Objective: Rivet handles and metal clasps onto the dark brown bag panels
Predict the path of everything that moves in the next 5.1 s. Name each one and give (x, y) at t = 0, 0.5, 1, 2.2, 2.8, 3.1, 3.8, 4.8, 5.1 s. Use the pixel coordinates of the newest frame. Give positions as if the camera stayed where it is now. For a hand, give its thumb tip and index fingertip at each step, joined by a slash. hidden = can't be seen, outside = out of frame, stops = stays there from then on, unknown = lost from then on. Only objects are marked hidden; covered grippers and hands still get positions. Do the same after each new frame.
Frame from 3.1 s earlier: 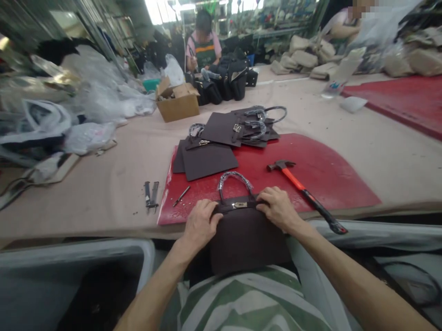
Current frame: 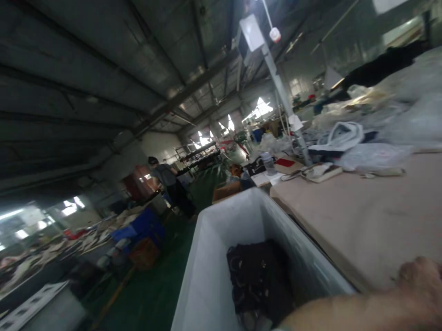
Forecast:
T-shaped pronged metal punch: hidden hidden (403, 295) hidden (414, 248) (412, 259) hidden (406, 267) (406, 267)

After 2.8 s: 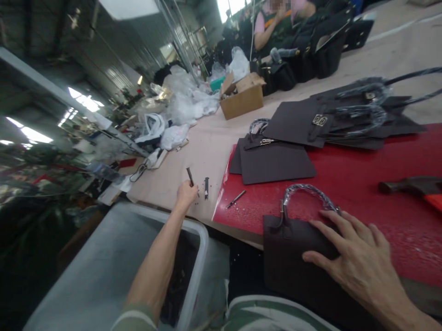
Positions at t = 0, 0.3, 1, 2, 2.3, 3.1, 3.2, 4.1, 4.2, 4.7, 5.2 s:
dark brown bag panel with handle: (311, 271) (306, 268) (309, 268) (312, 269) (313, 270) (314, 273) (314, 273) (326, 282) stops
claw hammer with orange and black handle: (432, 198) (432, 198) (432, 198) (432, 198) (432, 198) (432, 198) (432, 198) outside outside outside outside
T-shaped pronged metal punch: (191, 178) (195, 183) hidden (194, 189) stops
flat dark metal punch: (207, 188) (207, 188) (204, 185) (290, 235) (287, 235) (290, 241) (291, 239) (305, 232) (305, 233) (310, 231) (309, 232)
left hand: (196, 186)/(196, 188) (199, 187)/(197, 189) (210, 182)/(205, 187) (296, 237)/(298, 231) (294, 237)/(298, 232) (298, 242)/(299, 238) (299, 241)/(300, 237) (308, 238)/(314, 236) (307, 238)/(314, 235) (309, 239)/(316, 238) (309, 240)/(316, 239)
right hand: (307, 243)/(312, 222) (306, 244)/(311, 222) (302, 254)/(309, 225) (302, 253)/(310, 226) (301, 255)/(310, 225) (302, 254)/(310, 226) (302, 253)/(310, 226) outside outside outside unknown

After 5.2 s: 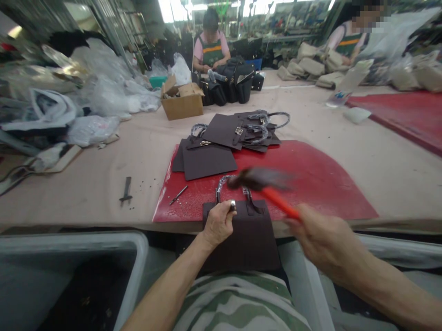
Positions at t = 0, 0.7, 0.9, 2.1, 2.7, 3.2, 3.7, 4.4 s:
claw hammer with orange and black handle: (301, 195) (291, 203) (291, 203) (291, 203) (291, 203) (291, 203) (292, 203) (289, 224)

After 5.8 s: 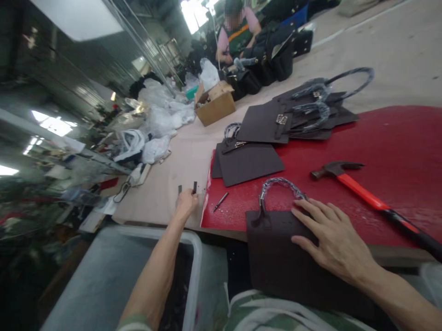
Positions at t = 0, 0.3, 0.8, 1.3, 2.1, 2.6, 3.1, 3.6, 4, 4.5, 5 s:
claw hammer with orange and black handle: (380, 208) (380, 208) (380, 208) (380, 208) (380, 208) (384, 212) (398, 224) (388, 257) (419, 247) (398, 216) (398, 216)
flat dark metal punch: (195, 188) (195, 190) (197, 195) (198, 200) stops
thin round metal punch: (221, 201) (221, 201) (217, 196) (273, 214) (275, 214) (285, 219) (288, 220) (288, 224) (288, 221) (287, 222) (204, 186)
left hand: (195, 194)/(196, 196) (211, 192)/(211, 194) (221, 194)/(218, 196) (277, 215)/(280, 214) (276, 216)/(276, 215) (284, 219)/(290, 220) (287, 222)/(294, 223) (287, 222)/(294, 223) (288, 222)/(293, 223) (289, 224)/(293, 222) (205, 189)/(205, 190)
right hand: (293, 231)/(291, 210) (292, 232)/(289, 210) (291, 236)/(290, 212) (292, 236)/(290, 212) (292, 237)/(291, 211) (350, 215)/(351, 199) (369, 216)/(382, 221) (384, 258)/(413, 281) (386, 245)/(412, 268) (317, 229)/(316, 203) (297, 233)/(297, 209)

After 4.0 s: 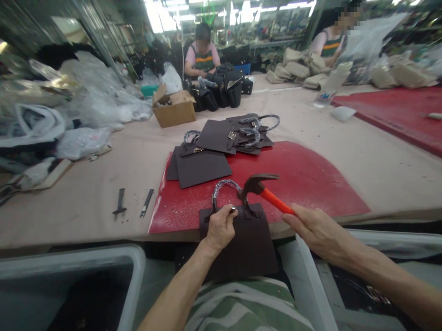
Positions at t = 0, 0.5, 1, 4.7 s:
claw hammer with orange and black handle: (294, 214) (288, 202) stops
thin round metal punch: (233, 211) (232, 212) (158, 187) (140, 199)
left hand: (233, 212)/(237, 212) (234, 213)/(236, 211) (159, 189)/(159, 191) (166, 178)/(175, 175)
right hand: (282, 215)/(291, 226) (250, 215)/(251, 197) (238, 221)/(239, 203) (228, 206)/(227, 195)

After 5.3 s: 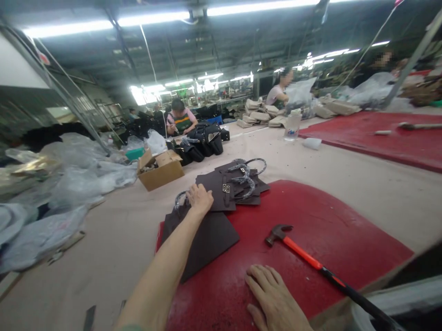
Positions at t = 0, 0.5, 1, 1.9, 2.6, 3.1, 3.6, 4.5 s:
dark brown bag panel with handle: (207, 239) (205, 242) (189, 322) outside outside outside outside outside
dark brown bag panel with metal clasp: (216, 191) (220, 201) stops
left hand: (209, 192)/(202, 187) (176, 210)/(172, 211) (144, 270)/(144, 272) outside/(215, 306) outside/(219, 309) outside/(220, 312) outside/(189, 326) unknown
right hand: (255, 299)/(243, 277) (251, 297)/(243, 276) (253, 297)/(247, 269) (263, 318)/(255, 288) outside/(238, 311) outside/(230, 306) outside/(229, 303) outside/(230, 304)

